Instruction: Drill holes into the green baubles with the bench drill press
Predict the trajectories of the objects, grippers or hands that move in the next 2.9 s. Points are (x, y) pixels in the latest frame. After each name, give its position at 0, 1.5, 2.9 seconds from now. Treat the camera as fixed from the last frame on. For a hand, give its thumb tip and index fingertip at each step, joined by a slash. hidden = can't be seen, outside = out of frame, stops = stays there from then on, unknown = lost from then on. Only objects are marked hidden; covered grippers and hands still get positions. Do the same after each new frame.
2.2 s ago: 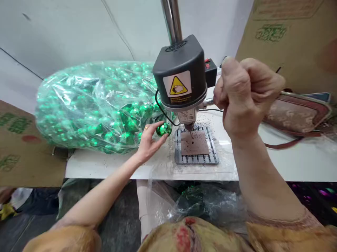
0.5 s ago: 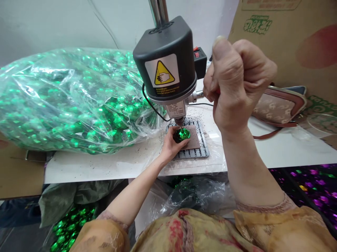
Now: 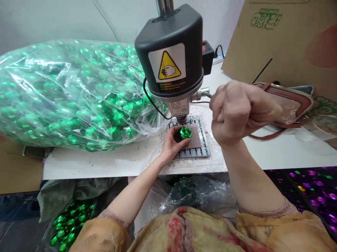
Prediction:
drill press lever with red knob: (232, 109) (234, 71) (228, 62)
left hand: (191, 138)/(182, 128) (181, 197)/(188, 190) (145, 124)/(146, 114)

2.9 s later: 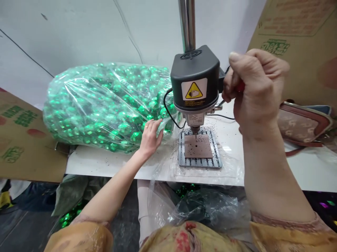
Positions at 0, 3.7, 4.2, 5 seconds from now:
drill press lever with red knob: (240, 80) (245, 69) stops
large clear bag of green baubles: (110, 106) (101, 106) (94, 109) (90, 112)
left hand: (161, 130)/(163, 122) (144, 128)/(148, 124) (146, 144)/(151, 149) (150, 124)/(151, 121)

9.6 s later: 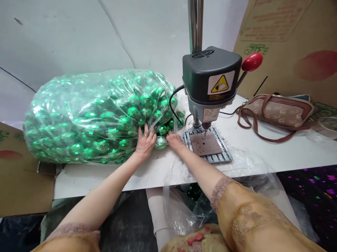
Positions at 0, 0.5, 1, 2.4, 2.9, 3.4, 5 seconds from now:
large clear bag of green baubles: (103, 117) (103, 117) (105, 117) (109, 116) (110, 115) stops
left hand: (153, 138)/(158, 135) (163, 154)/(162, 144) (165, 144)/(163, 144) (165, 148)/(166, 147) (168, 144)/(166, 142) (170, 127)/(171, 128) (170, 121)/(169, 122)

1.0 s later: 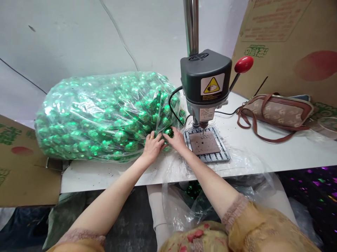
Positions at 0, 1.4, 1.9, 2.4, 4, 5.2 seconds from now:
shiny green bauble: hidden hidden hidden (170, 140) hidden (180, 122)
large clear bag of green baubles: (108, 116) (112, 115) (113, 115) stops
left hand: (165, 143)/(163, 143) (165, 146)/(166, 146) (168, 143)/(166, 141) (170, 127)/(171, 128) (170, 120)/(169, 121) (170, 114)/(173, 112)
right hand: (165, 132)/(170, 128) (185, 143)/(183, 137) unknown

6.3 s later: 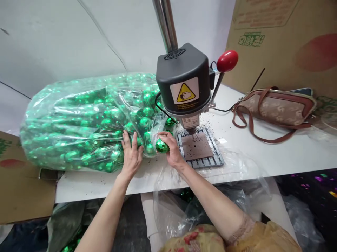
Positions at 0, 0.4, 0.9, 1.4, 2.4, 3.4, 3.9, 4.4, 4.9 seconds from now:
shiny green bauble: (157, 142) (154, 151) (157, 163) (159, 166) (167, 169) (184, 150) (190, 150) (191, 140) (193, 140)
left hand: (141, 146)/(135, 132) (146, 148)/(149, 137) (149, 152)/(155, 148) (159, 132)/(160, 127) (157, 138)/(161, 132) (182, 147)/(179, 142) (193, 148)/(182, 145) (194, 141)/(187, 135) (198, 144)/(191, 134)

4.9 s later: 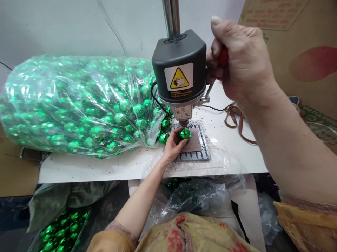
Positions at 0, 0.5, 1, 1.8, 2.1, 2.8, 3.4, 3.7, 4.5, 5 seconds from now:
shiny green bauble: (164, 139) (164, 139) (164, 139) (164, 139) (164, 139) (164, 139) (164, 139) (156, 157) (176, 134) (184, 136)
drill press lever with red knob: (224, 56) (224, 57) (226, 78) (230, 113) (230, 121) (230, 84) (227, 72) (226, 73) (230, 72) (229, 70)

